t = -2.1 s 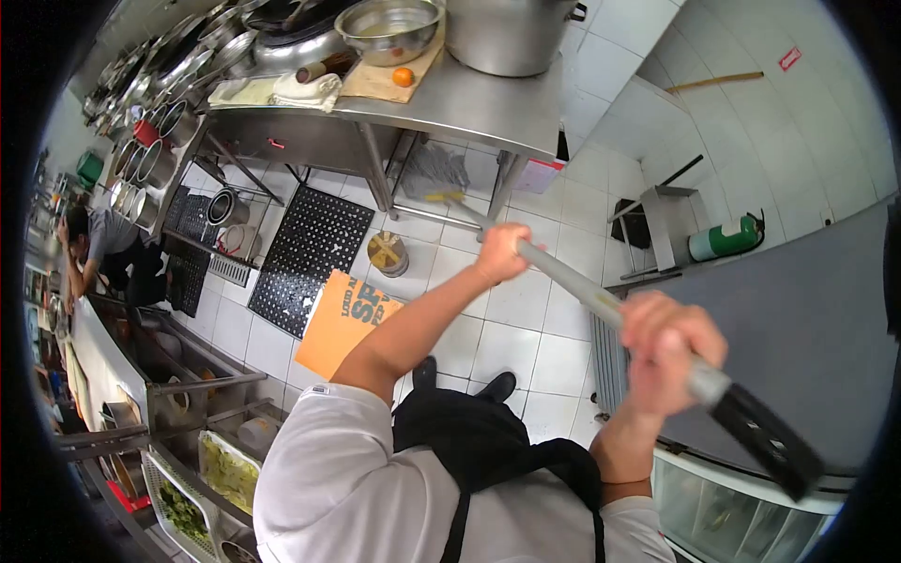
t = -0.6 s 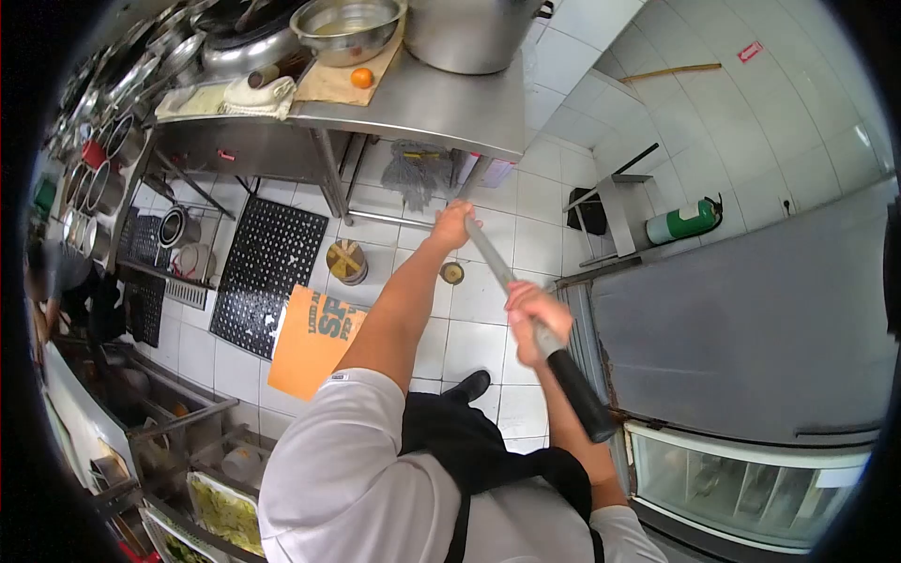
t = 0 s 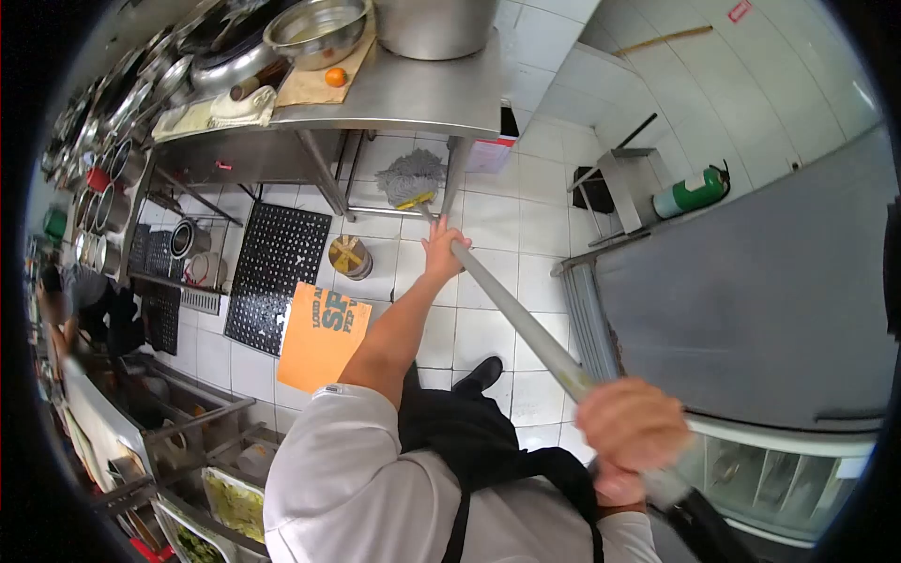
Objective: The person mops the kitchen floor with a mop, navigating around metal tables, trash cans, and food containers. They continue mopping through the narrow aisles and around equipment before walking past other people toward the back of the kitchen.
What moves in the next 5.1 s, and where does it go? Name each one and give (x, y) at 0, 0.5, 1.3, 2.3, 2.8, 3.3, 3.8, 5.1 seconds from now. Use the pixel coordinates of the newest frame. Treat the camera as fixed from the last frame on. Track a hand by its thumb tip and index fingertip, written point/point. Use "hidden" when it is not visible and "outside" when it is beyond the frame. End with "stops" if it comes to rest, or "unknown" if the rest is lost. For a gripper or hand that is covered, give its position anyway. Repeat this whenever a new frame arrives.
gray string mop with long handle: (474, 269) (536, 298) (587, 373) (610, 417) (637, 382) (645, 386) (581, 294) (615, 196)
left hand: (468, 243)/(460, 242) (620, 376)/(619, 372) (555, 345)/(543, 347) (576, 402)/(569, 401) (598, 372)/(593, 366) (602, 393)/(600, 387) (555, 284)/(558, 276) (594, 204)/(599, 195)

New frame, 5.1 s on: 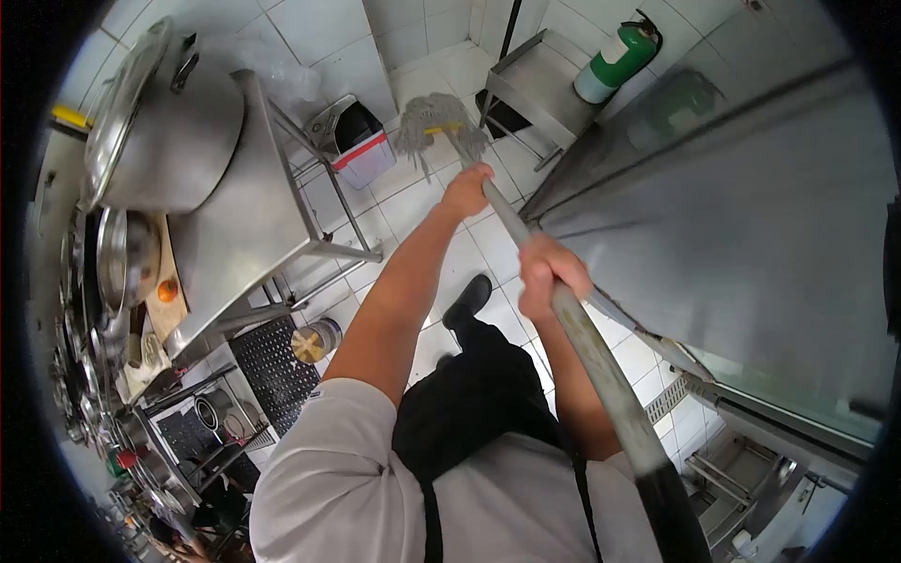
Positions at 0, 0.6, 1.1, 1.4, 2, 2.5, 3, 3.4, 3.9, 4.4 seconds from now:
gray string mop with long handle: (500, 205) (512, 72) (509, 49) (496, 22) (490, 15) outside outside outside outside (475, 39)
left hand: (492, 192)/(493, 175) (511, 98)/(491, 58) (504, 72)/(499, 70) (495, 44)/(481, 47) (495, 43)/(480, 45) (499, 38)/(485, 37) (482, 23)/(482, 17) (497, 31)/(483, 30) (481, 29)/(476, 26) (487, 68)/(474, 69)
right hand: (532, 260)/(534, 263) (526, 51)/(533, 63) (552, 15)/(553, 29) outside outside outside outside outside outside outside/(495, 5)

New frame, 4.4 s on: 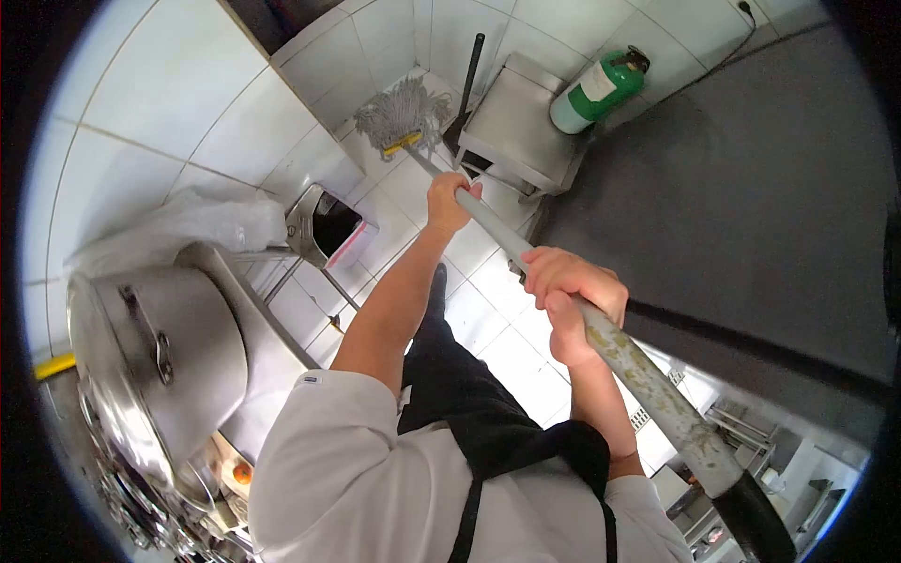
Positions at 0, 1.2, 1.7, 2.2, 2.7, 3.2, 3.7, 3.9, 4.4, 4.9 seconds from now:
gray string mop with long handle: (481, 214) (537, 492) (531, 520) outside (545, 515) outside outside (583, 544) (599, 561) (629, 559)
left hand: (479, 187)/(465, 192) (523, 429)/(521, 424) (526, 460)/(516, 453) (497, 524)/(502, 519) (540, 462)/(541, 459) (474, 557)/(479, 553) (536, 537)/(541, 534) (577, 500)/(582, 498) (586, 537)/(596, 534) (604, 539)/(611, 533)
right hand: (547, 292)/(546, 299) outside outside outside outside outside outside outside outside outside

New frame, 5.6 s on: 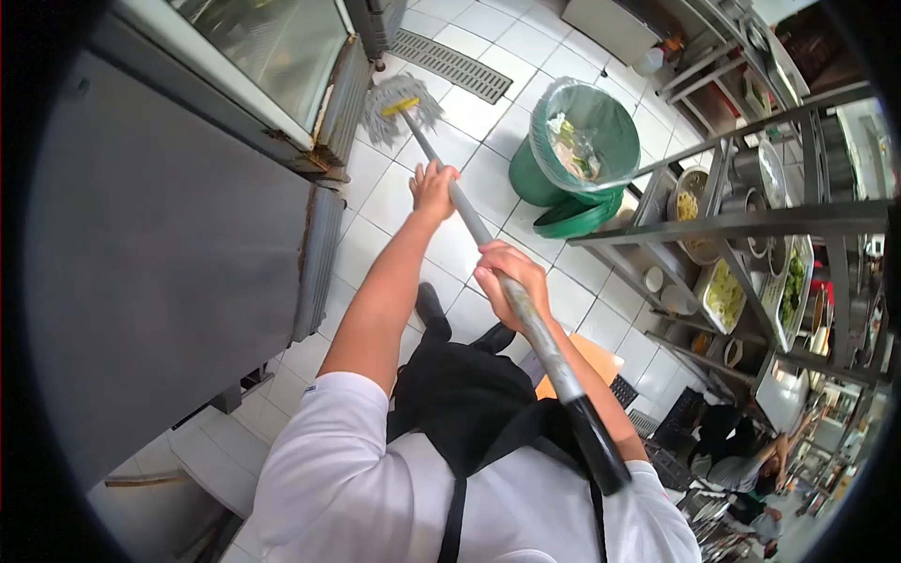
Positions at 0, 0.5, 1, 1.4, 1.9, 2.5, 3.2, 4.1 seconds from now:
gray string mop with long handle: (466, 210) (632, 302) (636, 382) (544, 281) (463, 186) (435, 134) outside outside
left hand: (455, 191)/(451, 178) (598, 300)/(604, 285) (604, 383)/(595, 374) (522, 269)/(518, 264) (456, 181)/(459, 163) (462, 153)/(447, 153) (493, 54)/(481, 46) outside
right hand: (478, 272)/(485, 272) (755, 405)/(748, 403) (730, 508)/(747, 494) (629, 427)/(627, 427) (482, 239)/(483, 242) (430, 122)/(476, 137) outside outside

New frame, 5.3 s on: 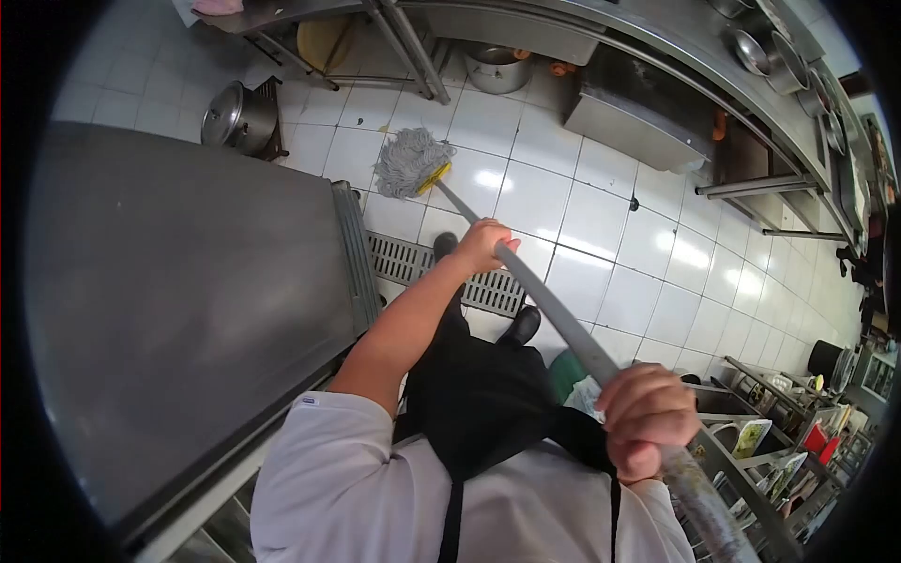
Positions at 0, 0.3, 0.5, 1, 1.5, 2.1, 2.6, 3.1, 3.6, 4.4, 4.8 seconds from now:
gray string mop with long handle: (521, 272) (452, 140) (374, 95) (326, 97) outside (298, 70) outside (384, 2) (367, 98) (537, 379) (598, 311)
left hand: (518, 244)/(501, 248) (479, 153)/(462, 158) (411, 114)/(398, 120) (339, 113)/(333, 104) (421, 48)/(411, 54) (313, 99)/(296, 92) (374, 43)/(357, 35) (459, 64)/(441, 66) (377, 105)/(375, 99) (556, 338)/(537, 322) (589, 259)/(589, 252)
right hand: (645, 449)/(632, 428) (578, 166)/(569, 171) (375, 43)/(397, 55) (322, 86)/(321, 81) outside (296, 34)/(300, 37) outside unknown

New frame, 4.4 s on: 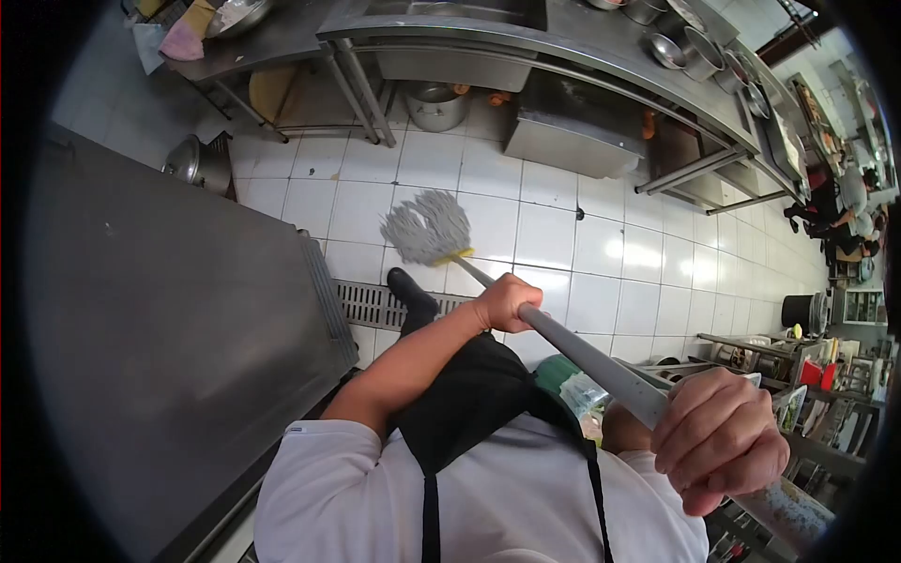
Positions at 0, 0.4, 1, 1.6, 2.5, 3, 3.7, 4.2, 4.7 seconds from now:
gray string mop with long handle: (546, 327) (576, 278) (593, 359) (585, 376) (600, 311) (603, 424) (689, 396) (739, 420) (728, 369)
left hand: (543, 317)/(523, 306) (553, 252)/(552, 245) (552, 360)/(551, 344) (557, 361)/(545, 350) (579, 296)/(576, 282) (552, 407)/(557, 402) (656, 377)/(685, 378) (702, 422)/(712, 412) (705, 369)/(711, 367)
right hand: (676, 512)/(707, 479) (645, 374)/(653, 384) (690, 532)/(709, 501) (613, 561)/(634, 554) (632, 402)/(630, 406) (674, 550)/(684, 558) (701, 418)/(701, 419) (771, 445)/(762, 450) (750, 375)/(750, 376)

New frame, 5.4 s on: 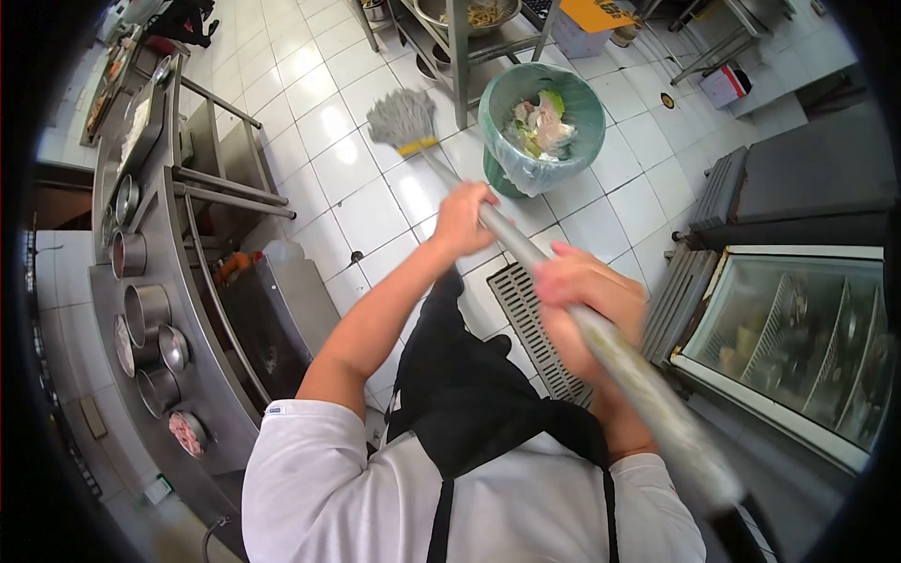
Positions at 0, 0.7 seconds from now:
right hand: (545, 299)/(552, 299) (542, 317)/(547, 314)

